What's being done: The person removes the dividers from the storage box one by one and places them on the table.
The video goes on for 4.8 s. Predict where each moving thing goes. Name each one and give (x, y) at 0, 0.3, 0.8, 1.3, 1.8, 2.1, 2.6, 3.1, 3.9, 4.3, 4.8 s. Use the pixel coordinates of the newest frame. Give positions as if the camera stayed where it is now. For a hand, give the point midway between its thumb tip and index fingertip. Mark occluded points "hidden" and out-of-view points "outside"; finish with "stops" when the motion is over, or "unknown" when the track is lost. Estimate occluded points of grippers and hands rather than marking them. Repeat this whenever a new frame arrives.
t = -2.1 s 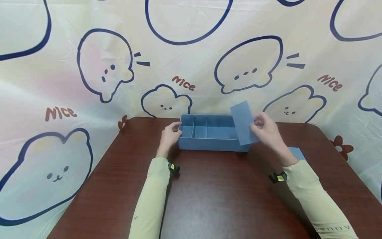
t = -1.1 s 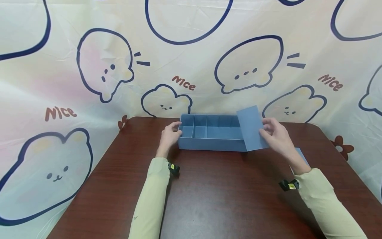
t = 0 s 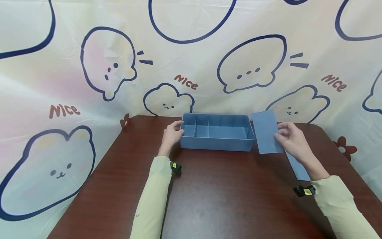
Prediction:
blue plastic divider: (267, 132) (269, 133) (274, 138) (276, 144) (274, 148) (274, 152) (275, 159) (276, 162) (275, 162) (276, 163) (278, 160)
right hand: (273, 131) (275, 132) (277, 134) (277, 140) (274, 145) (274, 148) (275, 154) (273, 159) (271, 158) (269, 160) (269, 154)

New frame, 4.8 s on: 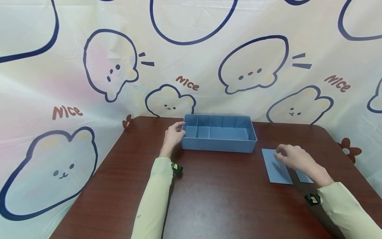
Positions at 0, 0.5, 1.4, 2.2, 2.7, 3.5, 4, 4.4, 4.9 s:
right hand: (271, 155) (270, 144) (256, 130) (234, 124) (224, 121) (216, 121) (211, 121) (209, 122) (206, 122)

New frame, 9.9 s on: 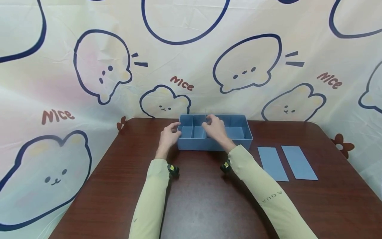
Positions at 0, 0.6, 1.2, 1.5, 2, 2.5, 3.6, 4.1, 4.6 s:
blue plastic divider: (207, 122) (206, 121) (207, 120) (207, 119) (210, 118) (213, 119) (215, 124) (219, 129) (223, 136)
right hand: (201, 120) (202, 121) (204, 118) (205, 115) (209, 115) (215, 118) (220, 122) (224, 126) (225, 132)

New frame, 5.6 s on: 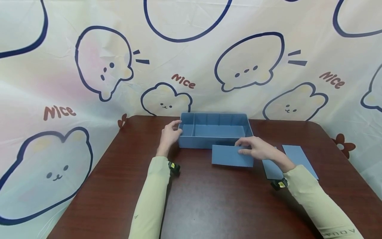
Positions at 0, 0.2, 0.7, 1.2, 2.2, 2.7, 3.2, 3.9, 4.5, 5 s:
blue plastic divider: (232, 156) (233, 159) (235, 163) (237, 165) stops
right hand: (233, 150) (234, 151) (235, 156) (236, 158) (235, 159) (234, 161) (234, 161) (234, 158) (231, 150) (226, 143)

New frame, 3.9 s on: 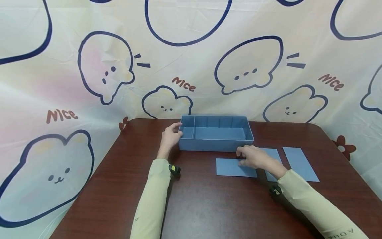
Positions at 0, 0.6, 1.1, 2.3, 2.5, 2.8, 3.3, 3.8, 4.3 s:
right hand: (234, 160) (231, 152) (226, 145) (207, 129) (205, 128) (203, 127) (199, 126) (195, 124) (193, 125)

